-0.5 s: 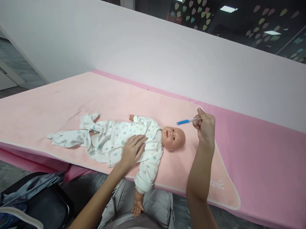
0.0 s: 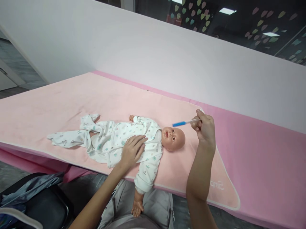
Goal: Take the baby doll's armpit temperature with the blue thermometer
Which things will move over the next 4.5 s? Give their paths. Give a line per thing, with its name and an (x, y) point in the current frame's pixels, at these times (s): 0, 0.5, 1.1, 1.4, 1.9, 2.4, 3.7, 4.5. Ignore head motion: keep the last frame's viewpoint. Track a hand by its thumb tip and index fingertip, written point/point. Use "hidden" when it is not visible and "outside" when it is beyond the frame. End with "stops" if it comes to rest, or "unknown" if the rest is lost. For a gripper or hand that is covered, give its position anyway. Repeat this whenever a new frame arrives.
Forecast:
blue thermometer: (185, 123) (180, 121) (190, 131) (189, 136) (181, 126) (177, 129) (181, 134) (175, 135)
right hand: (196, 110)/(203, 125) (193, 110)/(200, 125) (192, 111)/(198, 128) (193, 111)/(198, 128) (194, 111)/(198, 127) (192, 111)/(198, 127) (194, 111)/(198, 128) (184, 115)/(188, 127)

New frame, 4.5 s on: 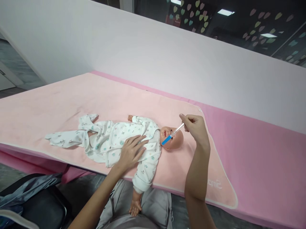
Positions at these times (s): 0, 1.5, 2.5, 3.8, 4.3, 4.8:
left hand: (144, 148)/(148, 142) (144, 123)/(145, 125) (148, 118)/(145, 119) (148, 119)/(142, 126) stops
right hand: (181, 114)/(185, 127) (149, 129)/(149, 128) (156, 136)/(155, 140) (167, 124)/(164, 125) (167, 124)/(165, 126) (175, 114)/(173, 115)

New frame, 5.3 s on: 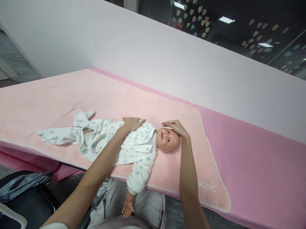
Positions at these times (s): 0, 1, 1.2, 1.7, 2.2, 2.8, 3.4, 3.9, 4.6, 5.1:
blue thermometer: hidden hidden hidden hidden hidden (159, 122) (138, 140) (170, 170) (167, 161) (167, 162)
left hand: (146, 120)/(139, 126) (145, 121)/(141, 124) (144, 121)/(144, 119) (148, 143)/(149, 138) (143, 123)/(144, 124) (144, 126)/(146, 122) (116, 136)/(121, 136) (154, 150)/(156, 141) (148, 143)/(151, 140) (146, 142)/(151, 139)
right hand: (165, 123)/(162, 124) (165, 125)/(162, 126) (164, 125)/(161, 127) (164, 128)/(162, 134) (148, 129)/(146, 128) (174, 124)/(171, 131) (160, 142)/(159, 155) (178, 179)/(172, 189) (169, 171)/(169, 170) (153, 148)/(153, 141)

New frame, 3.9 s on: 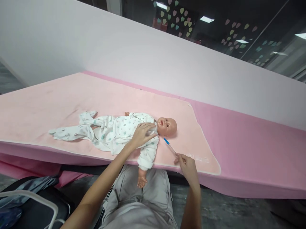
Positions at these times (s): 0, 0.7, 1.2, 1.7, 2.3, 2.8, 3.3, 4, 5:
left hand: (156, 134)/(157, 127) (150, 130)/(152, 128) (149, 129)/(153, 127) (147, 129)/(150, 127) (148, 131)/(151, 127) (148, 129)/(150, 128) (147, 129)/(150, 128) (145, 128)/(147, 129) (140, 136)/(140, 131)
right hand: (178, 152)/(174, 162) (170, 151)/(170, 151) (155, 133)/(154, 128) (151, 131)/(147, 129) (151, 129)/(148, 129) (152, 129)/(150, 129) (151, 130)/(148, 130) (150, 131)/(148, 131) (144, 135)/(141, 134)

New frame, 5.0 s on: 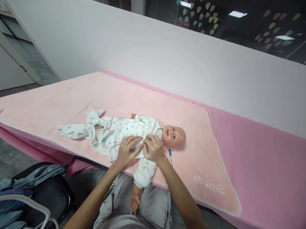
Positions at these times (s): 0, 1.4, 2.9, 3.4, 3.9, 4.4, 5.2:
left hand: (141, 145)/(143, 139) (140, 144)/(144, 143) (129, 144)/(131, 141) (129, 145)/(129, 141) (129, 144)/(131, 141) (129, 144)/(130, 143) (128, 146)/(129, 144)
right hand: (146, 144)/(143, 143) (147, 140)/(145, 140) (131, 143)/(131, 143) stops

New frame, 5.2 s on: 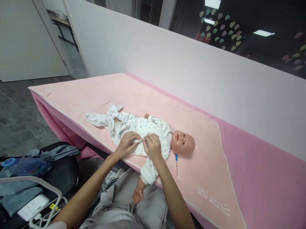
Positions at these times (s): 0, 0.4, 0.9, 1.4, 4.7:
left hand: (140, 142)/(141, 140) (139, 141)/(141, 141) (137, 140)/(141, 141) (141, 138)/(141, 138) (165, 138)/(168, 134)
right hand: (144, 139)/(143, 141) (144, 139)/(143, 141) (144, 139)/(144, 141) (173, 165)/(174, 161) (188, 169)/(186, 176)

